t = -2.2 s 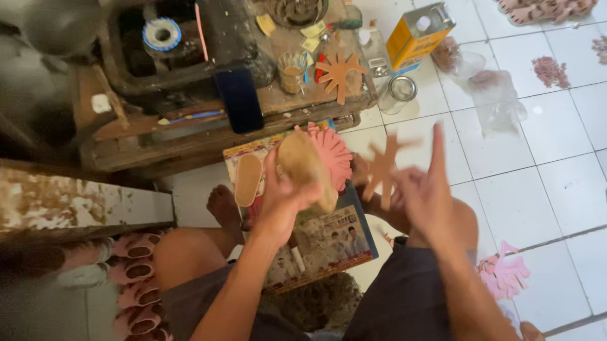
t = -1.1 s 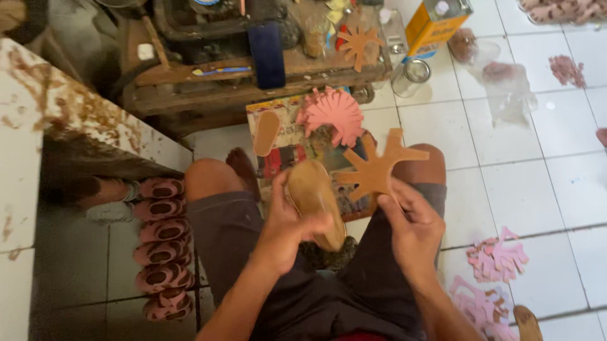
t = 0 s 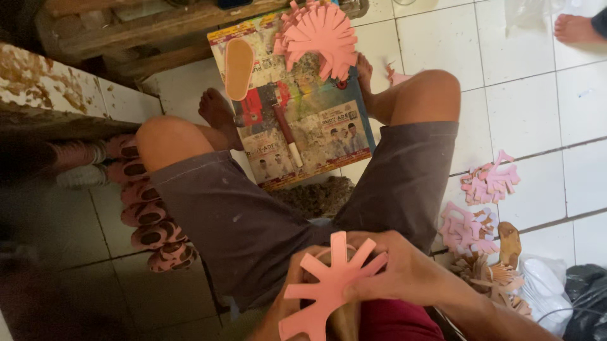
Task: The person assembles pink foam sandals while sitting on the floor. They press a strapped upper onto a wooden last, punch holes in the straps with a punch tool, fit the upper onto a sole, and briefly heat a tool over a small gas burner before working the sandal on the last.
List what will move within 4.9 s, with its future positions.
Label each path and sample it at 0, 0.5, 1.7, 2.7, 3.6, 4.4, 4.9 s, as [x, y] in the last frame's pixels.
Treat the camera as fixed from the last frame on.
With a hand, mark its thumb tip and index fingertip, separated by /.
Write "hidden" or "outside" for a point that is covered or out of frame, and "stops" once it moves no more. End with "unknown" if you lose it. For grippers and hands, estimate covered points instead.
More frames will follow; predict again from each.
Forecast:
wooden shoe last with insole: [340, 301] [343, 310] [345, 310] [345, 311] [344, 312] [335, 322] [342, 314]
pink multi-strap sandal upper: [332, 284] [335, 293] [338, 286] [339, 286] [339, 288] [320, 307] [338, 290]
left hand: [293, 334]/[289, 278] outside/[289, 297] [338, 301]/[332, 275] [339, 300]/[334, 275] [335, 302]/[330, 275] [315, 318]/[310, 285] [337, 302]/[331, 273]
right hand: [347, 297]/[322, 258] [346, 303]/[325, 273] [350, 300]/[330, 269] [352, 300]/[334, 274] [353, 303]/[327, 253] [351, 294]/[340, 298] [349, 305]/[338, 265]

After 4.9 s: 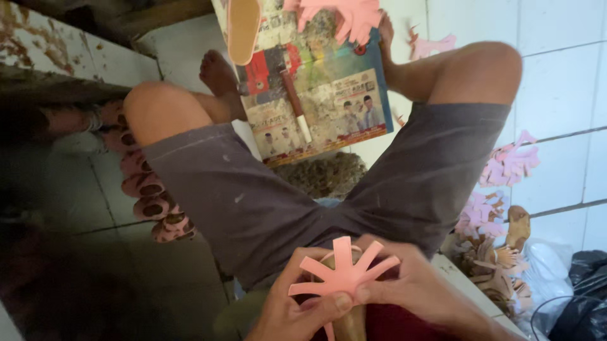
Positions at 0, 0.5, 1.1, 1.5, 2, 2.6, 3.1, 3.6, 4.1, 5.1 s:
wooden shoe last with insole: [345, 303] [347, 303] [347, 297] [347, 298] [347, 297] [346, 311] [331, 314] [323, 317] [316, 320] [309, 327]
pink multi-strap sandal upper: [342, 278] [344, 277] [344, 276] [343, 274] [344, 275] [339, 288] [317, 301] [311, 303] [304, 317] [297, 329]
left hand: [341, 292]/[336, 259] [352, 287]/[343, 258] [341, 288]/[337, 263] [341, 287]/[337, 266] [341, 286]/[338, 263] [343, 295]/[337, 249] [307, 306]/[307, 273] [297, 305]/[298, 278] [288, 307]/[294, 279] [272, 302]/[288, 277]
right hand: [354, 296]/[344, 251] [356, 296]/[335, 262] [357, 293]/[348, 263] [359, 293]/[343, 262] [359, 292]/[344, 260] [360, 305]/[346, 254] [355, 288]/[351, 293] [351, 292]/[346, 297] [341, 298]/[335, 302] [334, 312]/[330, 306]

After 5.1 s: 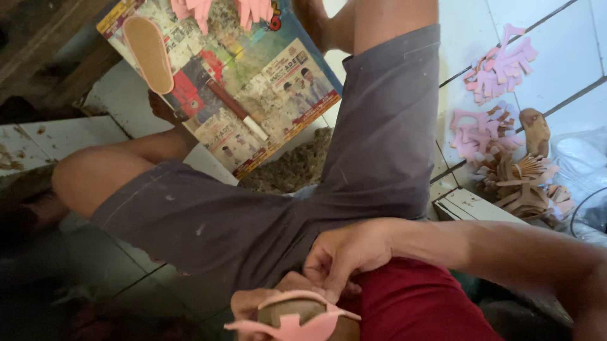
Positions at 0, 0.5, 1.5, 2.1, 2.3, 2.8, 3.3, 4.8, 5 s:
wooden shoe last with insole: [313, 322] [323, 300] [366, 285] [314, 265] [305, 262] [308, 246] [367, 271] [328, 293] [327, 299]
pink multi-strap sandal upper: [299, 330] [316, 279] [365, 266] [297, 233] [287, 229] [295, 213] [361, 252] [316, 277] [320, 281]
left hand: [269, 311]/[279, 280] [309, 296]/[302, 260] [322, 272]/[332, 276] [275, 245]/[293, 225] [271, 241]/[287, 216] [272, 234]/[288, 219] [323, 260]/[331, 262] [316, 272]/[308, 245] [319, 280]/[308, 250]
right hand: [327, 303]/[326, 296] [343, 293]/[311, 218] [388, 260]/[372, 232] [300, 240]/[296, 218] [286, 239]/[288, 219] [304, 212]/[294, 181] [388, 224]/[361, 216] [321, 275]/[283, 221] [314, 246]/[317, 235]

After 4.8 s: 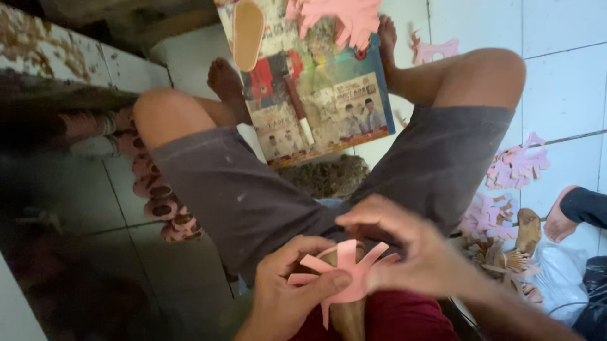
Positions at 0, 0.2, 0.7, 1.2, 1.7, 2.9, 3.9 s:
wooden shoe last with insole: [346, 298] [346, 302] [349, 306] [347, 306] [346, 312] [322, 300] [334, 299]
pink multi-strap sandal upper: [346, 278] [351, 282] [354, 295] [351, 294] [357, 306] [317, 289] [333, 291]
left hand: [343, 275]/[337, 250] [345, 282]/[340, 254] [347, 296]/[335, 245] [346, 298]/[340, 263] [351, 315]/[342, 281] [294, 289]/[300, 261] [320, 292]/[317, 263]
right hand: [358, 276]/[342, 217] [363, 248]/[366, 241] [347, 253]/[360, 258] [365, 267]/[356, 248] [381, 295]/[361, 275] [340, 257]/[333, 255] [369, 279]/[352, 247]

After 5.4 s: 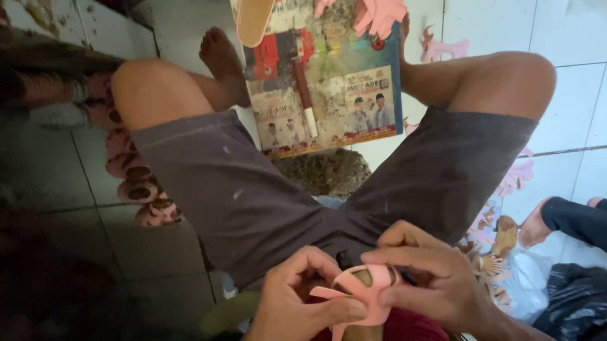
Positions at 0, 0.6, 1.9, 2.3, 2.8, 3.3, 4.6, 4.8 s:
wooden shoe last with insole: [364, 313] [375, 320] [340, 231] [339, 199] [346, 154] [338, 104] [324, 127] [320, 138]
pink multi-strap sandal upper: [365, 298] [376, 313] [333, 190] [335, 161] [335, 133] [342, 90] [329, 116] [325, 127]
pink heel strap piece: [444, 48] [444, 48] [444, 48] [444, 48] [444, 48] [444, 48] [444, 48] [457, 55]
left hand: [352, 303]/[337, 280] [360, 291]/[384, 225] [324, 194]/[338, 186] [313, 152]/[342, 151] [364, 190]/[322, 127] [346, 119]/[322, 90] [326, 152]/[312, 113] [321, 158]/[305, 125]
right hand: [385, 300]/[370, 262] [404, 312]/[380, 267] [365, 206]/[338, 196] [354, 206]/[327, 203] [357, 198]/[369, 174] [465, 162]/[492, 147] [419, 53]/[436, 35] [421, 54]/[432, 37]

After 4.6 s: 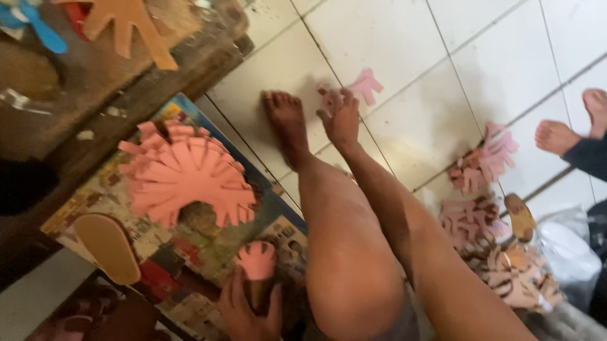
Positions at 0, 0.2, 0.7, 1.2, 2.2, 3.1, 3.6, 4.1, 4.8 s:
wooden shoe last with insole: [257, 275] [262, 279] [259, 269] [251, 258] [251, 258] [251, 258] [251, 258] [258, 251] outside
pink multi-strap sandal upper: [256, 260] [261, 262] [257, 251] [246, 252] [246, 252] [246, 252] [246, 252] [260, 237] outside
pink heel strap piece: [358, 88] [359, 88] [422, 94] outside outside outside outside [352, 328] outside
left hand: [275, 288]/[238, 267] [276, 289]/[242, 270] [279, 284]/[237, 260] outside outside outside outside [267, 244]/[227, 230] outside
right hand: [319, 110]/[325, 87] [323, 107]/[323, 86] [410, 100]/[405, 98] outside outside outside outside outside outside

